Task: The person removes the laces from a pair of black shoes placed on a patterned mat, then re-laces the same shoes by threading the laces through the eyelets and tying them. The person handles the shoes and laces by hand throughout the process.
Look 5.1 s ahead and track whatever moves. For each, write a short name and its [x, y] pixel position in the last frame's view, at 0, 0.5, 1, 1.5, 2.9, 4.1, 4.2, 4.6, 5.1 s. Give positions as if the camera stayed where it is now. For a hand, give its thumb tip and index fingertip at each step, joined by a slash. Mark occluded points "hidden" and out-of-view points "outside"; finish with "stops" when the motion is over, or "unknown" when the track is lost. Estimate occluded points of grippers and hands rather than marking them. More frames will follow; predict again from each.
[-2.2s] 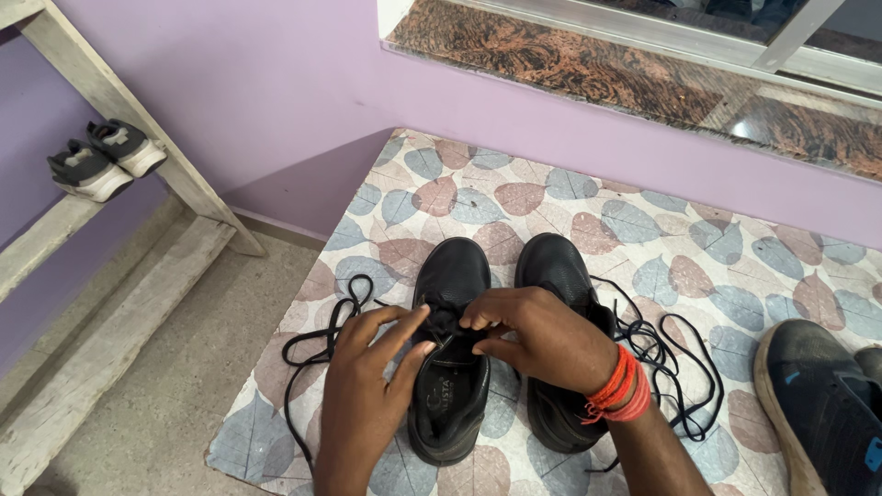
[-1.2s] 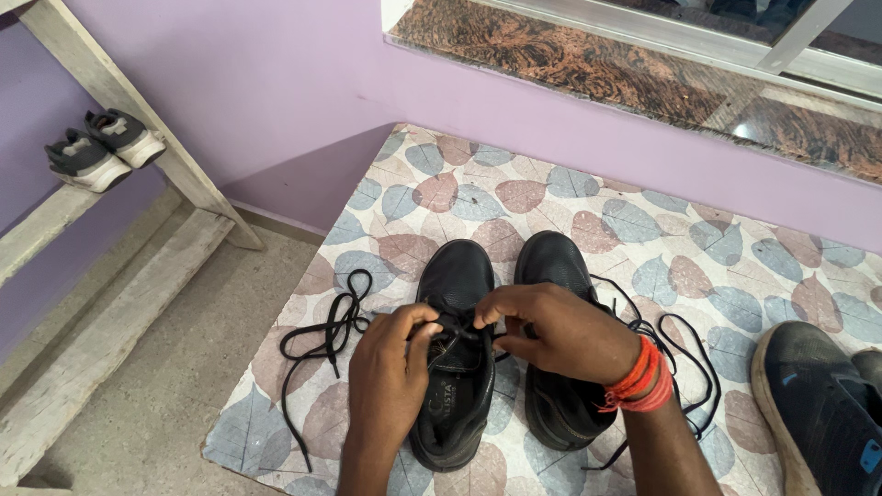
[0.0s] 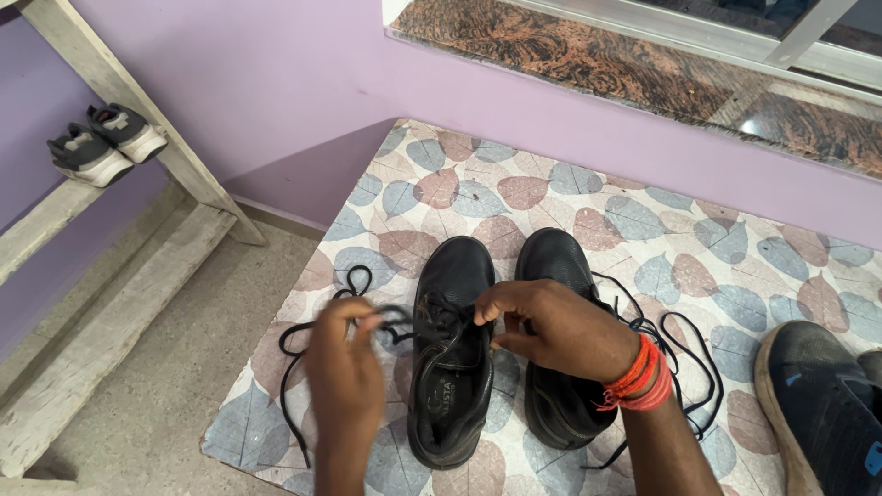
black shoelace: [411, 325] [445, 331] [442, 317] [443, 312] [479, 315] [447, 322] [445, 326] [435, 313] [436, 312]
left hand: [370, 318]/[371, 317] [455, 361]/[431, 343] [434, 339]/[427, 317] [428, 334]/[427, 310] [422, 341]/[437, 305] [457, 367]/[441, 334] [459, 362]/[429, 333] [425, 336]/[419, 323] [419, 334]/[422, 300]
right hand: [493, 347]/[477, 319] [472, 345]/[479, 327] [466, 339]/[460, 327] [464, 323]/[471, 317] [509, 305]/[513, 302] [469, 324]/[469, 312] [462, 329]/[467, 318] [454, 334]/[451, 319] [450, 345]/[451, 331]

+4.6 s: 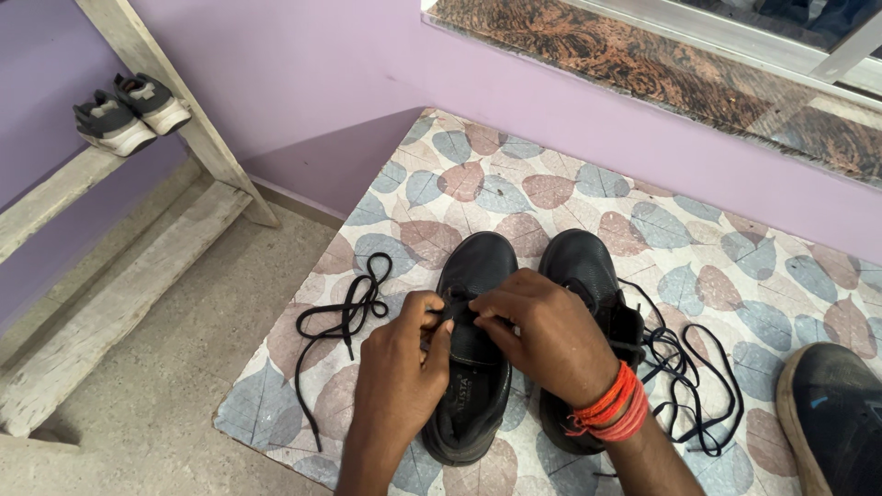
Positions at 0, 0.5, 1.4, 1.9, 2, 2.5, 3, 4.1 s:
black shoelace: [460, 303] [462, 302] [470, 302] [466, 304] [467, 304] [494, 299] [542, 301] [505, 348]
left hand: [448, 325]/[442, 312] [443, 323]/[447, 289] [442, 328]/[454, 297] [442, 327]/[458, 296] [441, 328]/[457, 297] [444, 328]/[456, 295] [444, 328]/[456, 293] [438, 351]/[461, 306]
right hand: [479, 325]/[477, 310] [473, 336]/[475, 323] [502, 314]/[491, 309] [476, 334]/[480, 321] [478, 334]/[482, 322] [517, 295]/[529, 299] [631, 266]/[627, 258] [578, 348]/[570, 360]

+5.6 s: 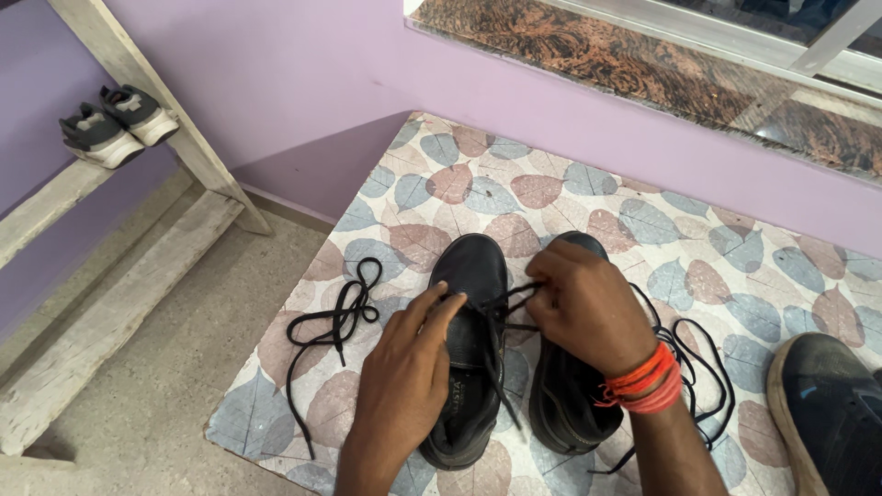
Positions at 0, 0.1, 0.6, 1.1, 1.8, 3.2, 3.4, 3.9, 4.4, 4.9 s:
black shoelace: [504, 311] [508, 311] [488, 321] [549, 318] [460, 318] [475, 319] [475, 319] [448, 314] [453, 318] [424, 309]
left hand: [439, 348]/[451, 298] [448, 336]/[441, 287] [448, 350]/[424, 309] [447, 352]/[427, 306] [439, 366]/[473, 332] [467, 347]/[475, 339] [478, 365]/[475, 347] [411, 319]/[411, 306] [439, 333]/[433, 328] [409, 307]/[395, 288]
right hand: [547, 299]/[536, 285] [540, 303]/[526, 274] [512, 314]/[496, 292] [708, 276]/[699, 270] [502, 350]/[475, 328] [528, 333]/[497, 319] [528, 331]/[498, 319] [517, 335]/[498, 321] stops

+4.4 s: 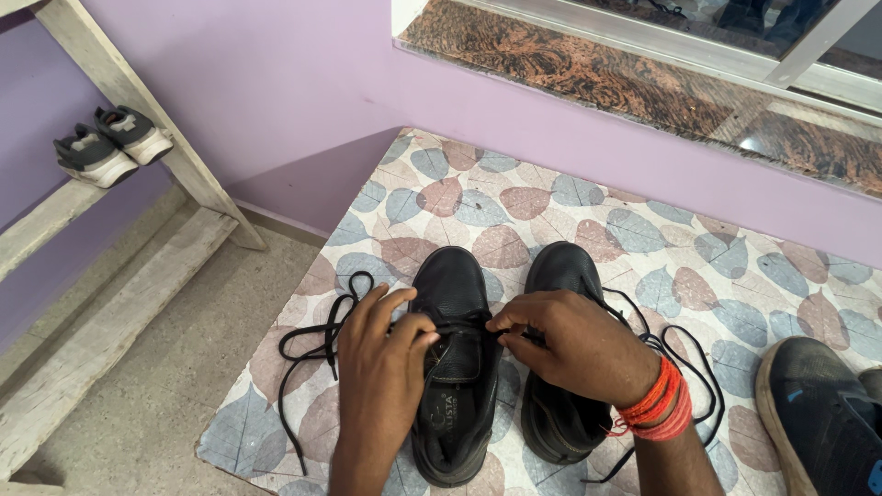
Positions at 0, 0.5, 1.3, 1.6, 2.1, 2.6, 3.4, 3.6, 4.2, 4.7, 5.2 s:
black shoelace: [446, 327] [424, 316] [388, 304] [397, 325] [438, 333] [443, 329] [464, 326] [471, 322] [457, 322] [438, 323] [408, 323]
left hand: [434, 341]/[428, 337] [404, 316]/[390, 298] [343, 326]/[331, 315] [370, 328]/[346, 303] [425, 342]/[437, 315] [438, 341]/[431, 319] [465, 350]/[453, 329] [468, 349]/[455, 330] [432, 327]/[436, 327] [418, 330]/[408, 321] [419, 343]/[399, 338]
right hand: [504, 342]/[489, 328] [510, 342]/[495, 329] [505, 339]/[500, 334] [476, 333]/[496, 332] [466, 340]/[463, 328] [466, 331]/[469, 326] [501, 345]/[478, 335] [528, 328]/[500, 325] [529, 340]/[501, 330] stops

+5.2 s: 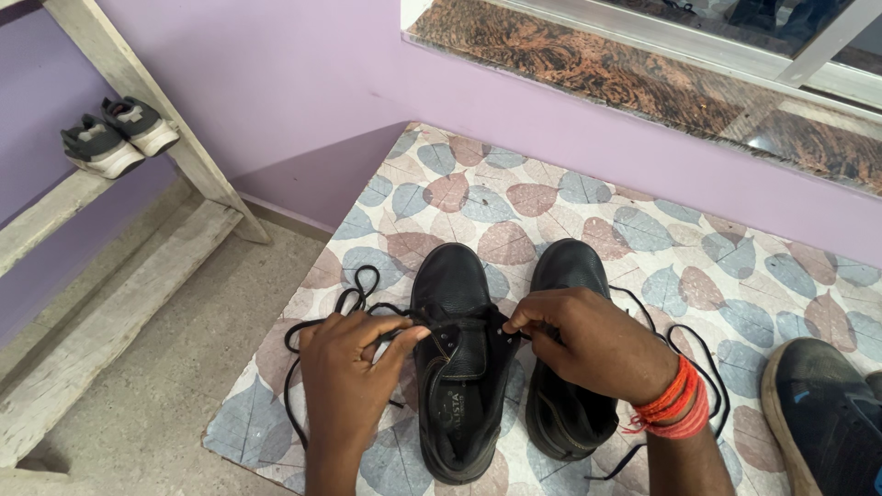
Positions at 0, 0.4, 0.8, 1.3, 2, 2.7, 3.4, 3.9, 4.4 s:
black shoelace: [416, 318] [400, 323] [402, 304] [446, 331] [391, 324] [351, 331] [351, 331] [351, 331] [442, 317]
left hand: [424, 339]/[404, 334] [338, 310]/[354, 314] [431, 335]/[412, 303] [432, 334]/[440, 326] [367, 325]/[367, 311] [362, 320]/[321, 282] [440, 353]/[427, 349] [422, 351]/[420, 313] [418, 343]/[421, 311]
right hand: [537, 338]/[509, 329] [540, 338]/[508, 329] [537, 339]/[506, 331] [534, 343]/[507, 334] [494, 332]/[503, 329] [475, 338]/[467, 324] [481, 327]/[489, 324] [467, 332]/[467, 316] [497, 317]/[489, 310]

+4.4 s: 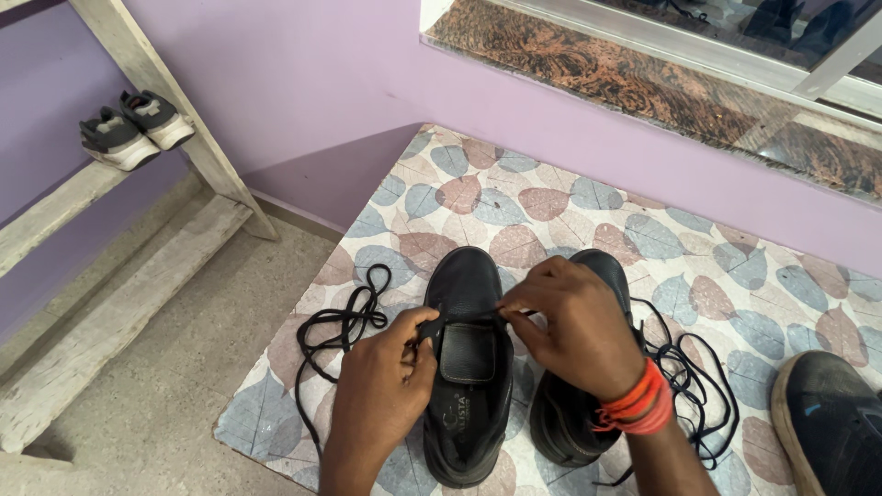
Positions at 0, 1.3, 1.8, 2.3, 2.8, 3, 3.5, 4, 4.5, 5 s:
black shoelace: [469, 318] [454, 329] [483, 317] [545, 308] [526, 269] [526, 269] [488, 324] [474, 324] [481, 316] [505, 327]
left hand: [434, 343]/[437, 311] [448, 353]/[444, 312] [443, 362]/[438, 323] [434, 360]/[432, 306] [479, 361]/[481, 326] [472, 359]/[478, 330] [432, 339]/[452, 316] [426, 327]/[429, 295] [428, 333]/[432, 296] [423, 336]/[428, 298]
right hand: [513, 320]/[506, 312] [464, 355]/[465, 340] [522, 314]/[515, 311] [617, 298]/[610, 286] [526, 329]/[510, 311] [527, 336]/[493, 325] [512, 345]/[505, 312] [505, 351]/[487, 334] [491, 330]/[517, 333] [521, 293]/[556, 324]

